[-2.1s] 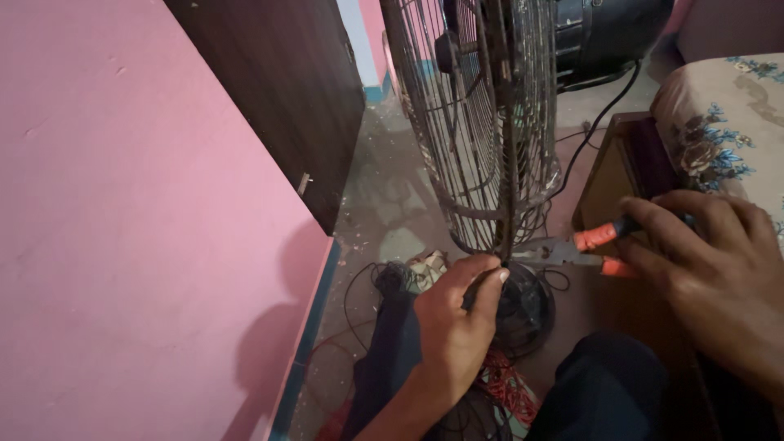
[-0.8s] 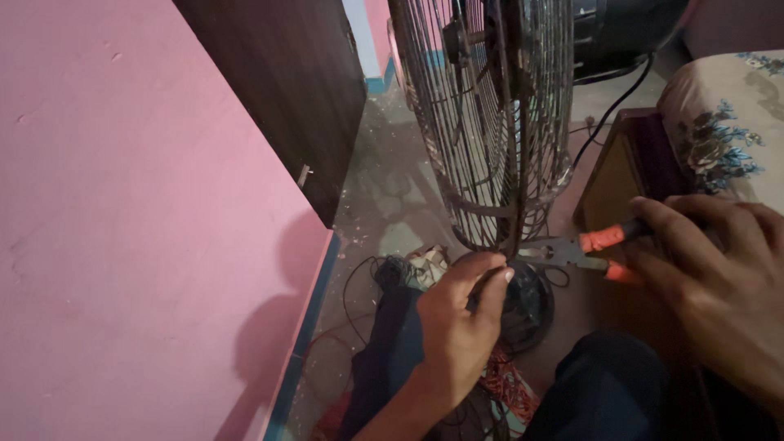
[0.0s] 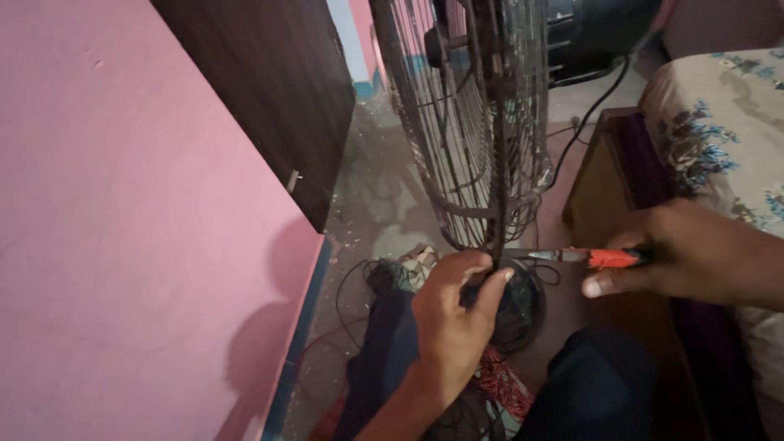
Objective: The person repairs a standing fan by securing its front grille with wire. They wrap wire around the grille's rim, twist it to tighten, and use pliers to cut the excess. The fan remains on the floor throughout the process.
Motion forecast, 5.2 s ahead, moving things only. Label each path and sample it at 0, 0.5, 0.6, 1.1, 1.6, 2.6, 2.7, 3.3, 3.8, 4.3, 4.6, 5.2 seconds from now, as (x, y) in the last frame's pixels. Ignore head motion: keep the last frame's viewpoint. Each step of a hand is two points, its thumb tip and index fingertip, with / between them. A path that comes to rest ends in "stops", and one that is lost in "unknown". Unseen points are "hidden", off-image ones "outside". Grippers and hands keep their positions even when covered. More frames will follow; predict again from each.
pliers with orange and blue handles: (600, 257) (598, 253) (599, 251) (594, 245) stops
left hand: (505, 273)/(482, 258) (510, 270)/(486, 257) (507, 268)/(485, 256) (502, 268)/(485, 256) (500, 264)/(482, 256) stops
right hand: (596, 297)/(615, 284) (624, 279)/(619, 246) (631, 275)/(625, 243) (630, 270)/(624, 237) (612, 268)/(619, 238) (610, 267)/(615, 234) (606, 265)/(614, 234) (626, 266)/(617, 234) (623, 266)/(621, 229) (628, 258)/(618, 224) (623, 261)/(621, 227) (634, 265)/(620, 223)

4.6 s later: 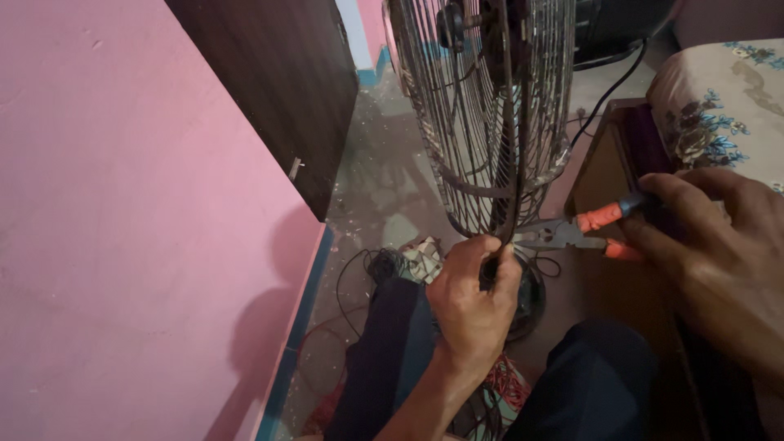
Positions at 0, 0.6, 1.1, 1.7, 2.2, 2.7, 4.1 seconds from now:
pliers with orange and blue handles: (603, 233) (603, 234) (600, 240) (600, 241) (606, 243) (610, 269) outside
left hand: (507, 249)/(492, 240) (506, 250)/(493, 240) (505, 250)/(491, 241) (505, 251)/(490, 240) (501, 250)/(487, 240) (503, 251)/(487, 245) outside
right hand: (634, 253)/(633, 219) (646, 258)/(633, 214) (641, 267)/(633, 229) (624, 271)/(628, 229) (597, 257)/(653, 280) (620, 287)/(653, 306) outside

